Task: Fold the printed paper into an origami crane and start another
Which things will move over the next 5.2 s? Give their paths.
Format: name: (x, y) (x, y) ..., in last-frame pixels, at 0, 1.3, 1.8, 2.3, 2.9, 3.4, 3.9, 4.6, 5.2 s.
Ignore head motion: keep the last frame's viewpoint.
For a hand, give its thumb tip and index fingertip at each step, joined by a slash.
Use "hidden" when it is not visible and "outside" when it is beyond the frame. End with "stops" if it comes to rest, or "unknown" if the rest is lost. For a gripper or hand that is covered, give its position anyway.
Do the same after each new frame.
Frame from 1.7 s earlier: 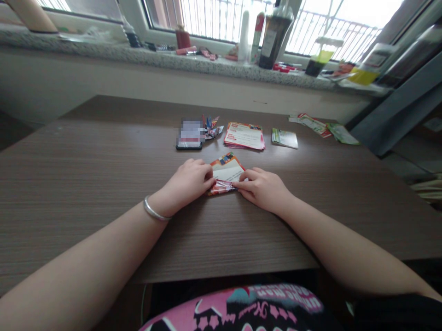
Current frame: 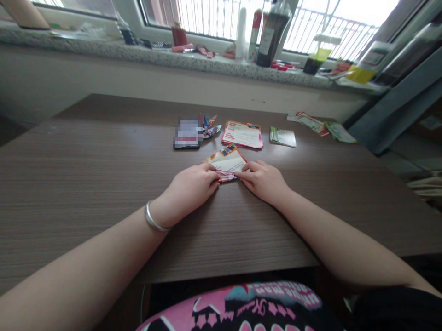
left hand: (220, 180)/(219, 181) (226, 190)/(226, 175) (228, 190)/(230, 174) (230, 193)/(233, 178) (227, 192)/(234, 179) (227, 190)/(232, 182) (226, 191)/(231, 183) (226, 191)/(232, 182) (228, 190)/(238, 178)
right hand: (241, 178)/(233, 175) (245, 177)/(239, 176) (245, 178)/(239, 178) (245, 178)/(239, 178) (243, 184)/(233, 182) (245, 182)/(240, 182) (258, 179)/(253, 181) (265, 172)/(262, 174) (245, 183)/(238, 181)

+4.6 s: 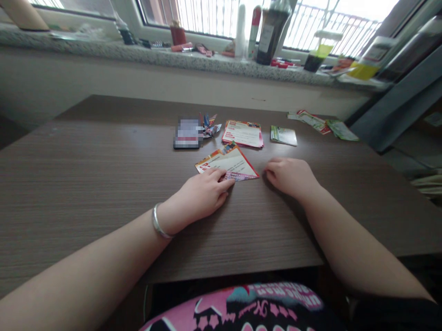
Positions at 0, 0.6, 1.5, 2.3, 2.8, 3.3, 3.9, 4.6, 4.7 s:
colorful printed square paper: (227, 165) (229, 164) (230, 164) (231, 164) (232, 164) (239, 178) (235, 184) stops
left hand: (229, 191)/(234, 183) (231, 190)/(240, 178) (212, 190)/(223, 178) (213, 186)/(212, 184) (220, 187)/(216, 176) (226, 191)/(223, 179) (224, 187)/(231, 175) (227, 193)/(237, 175) (228, 197)/(238, 173)
right hand: (268, 171)/(265, 173) (248, 183)/(241, 181) (250, 182)/(244, 182) (258, 182)/(253, 184) (264, 179)/(267, 184) (260, 175)/(252, 173) (252, 195)/(246, 185) (251, 198)/(244, 194) (252, 198)/(245, 194)

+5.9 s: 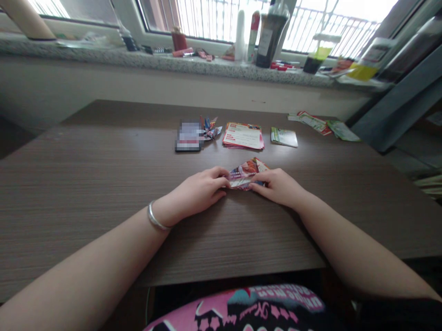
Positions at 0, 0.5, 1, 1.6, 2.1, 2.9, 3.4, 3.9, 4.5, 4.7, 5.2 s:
colorful printed square paper: (246, 175) (249, 173) (250, 172) (252, 172) stops
left hand: (224, 192)/(230, 189) (228, 194)/(237, 181) (230, 196)/(238, 182) (231, 198)/(241, 186) (233, 200)/(245, 183) (232, 195)/(240, 188) (232, 195)/(240, 188) (229, 195)/(236, 189) (225, 195)/(232, 191) (223, 195)/(229, 194) (229, 195)/(237, 190)
right hand: (249, 186)/(247, 187) (253, 176)/(252, 175) (255, 174)/(256, 175) (258, 172)/(259, 174) (247, 179)/(246, 180) (244, 178)/(248, 180) (244, 178)/(248, 180) (243, 178)/(247, 179) (244, 178)/(248, 179) stops

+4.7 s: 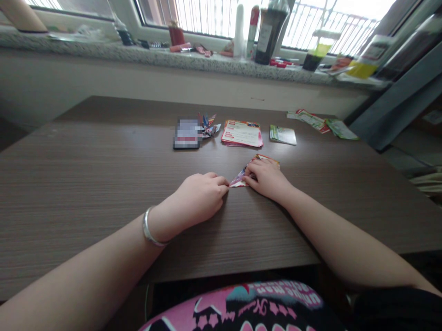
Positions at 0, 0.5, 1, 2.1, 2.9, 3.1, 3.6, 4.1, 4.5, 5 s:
colorful printed square paper: (253, 171) (253, 172) (256, 171) (255, 170) (250, 167) (247, 164) stops
left hand: (222, 195)/(228, 193) (227, 194)/(235, 190) (229, 196)/(236, 189) (223, 195)/(229, 191) stops
right hand: (243, 178)/(248, 178) (245, 178)/(249, 179) (240, 181)/(244, 183) (238, 181)/(244, 182) (238, 182)/(236, 182) (238, 186)/(232, 187) (239, 188)/(235, 186) (243, 186)/(237, 185) (248, 182)/(243, 182) (255, 177)/(253, 178)

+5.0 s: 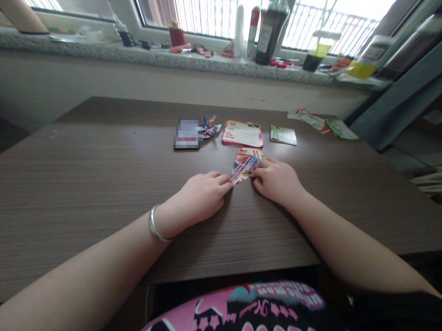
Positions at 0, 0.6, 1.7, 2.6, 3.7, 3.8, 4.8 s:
colorful printed square paper: (247, 165) (247, 165) (249, 165) (240, 187) (237, 187) stops
left hand: (223, 194)/(233, 189) (222, 194)/(231, 190) (221, 195)/(228, 195) (234, 204)/(244, 182) (230, 200)/(234, 180) (230, 199)/(234, 179) (229, 191)/(234, 164)
right hand: (256, 177)/(254, 178) (263, 173)/(263, 176) (270, 169)/(271, 171) (247, 179)/(244, 172) (255, 170)/(250, 176) (256, 169)/(250, 177) (245, 201)/(236, 183)

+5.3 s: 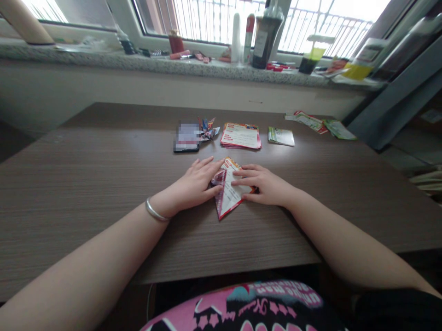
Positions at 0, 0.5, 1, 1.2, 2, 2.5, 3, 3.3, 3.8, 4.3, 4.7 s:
colorful printed square paper: (230, 187) (229, 188) (230, 189) (229, 189) (228, 189) (226, 187) (225, 181) (226, 172) stops
left hand: (223, 186)/(225, 161) (223, 192)/(231, 174) (222, 194)/(227, 181) (223, 192)/(231, 180) (215, 187)/(222, 179) (209, 189)/(210, 185) (200, 189)/(200, 191) (205, 181)/(197, 186) (217, 179)/(203, 172) (206, 178)/(202, 175) (204, 177)/(204, 173)
right hand: (242, 197)/(231, 185) (243, 198)/(231, 186) (242, 196)/(231, 185) (242, 197)/(231, 183) (243, 197)/(233, 183) (246, 200)/(237, 185) (250, 187)/(247, 187) (252, 182)/(253, 188) (236, 180)/(250, 180) (247, 183)/(255, 181) (252, 179)/(252, 178)

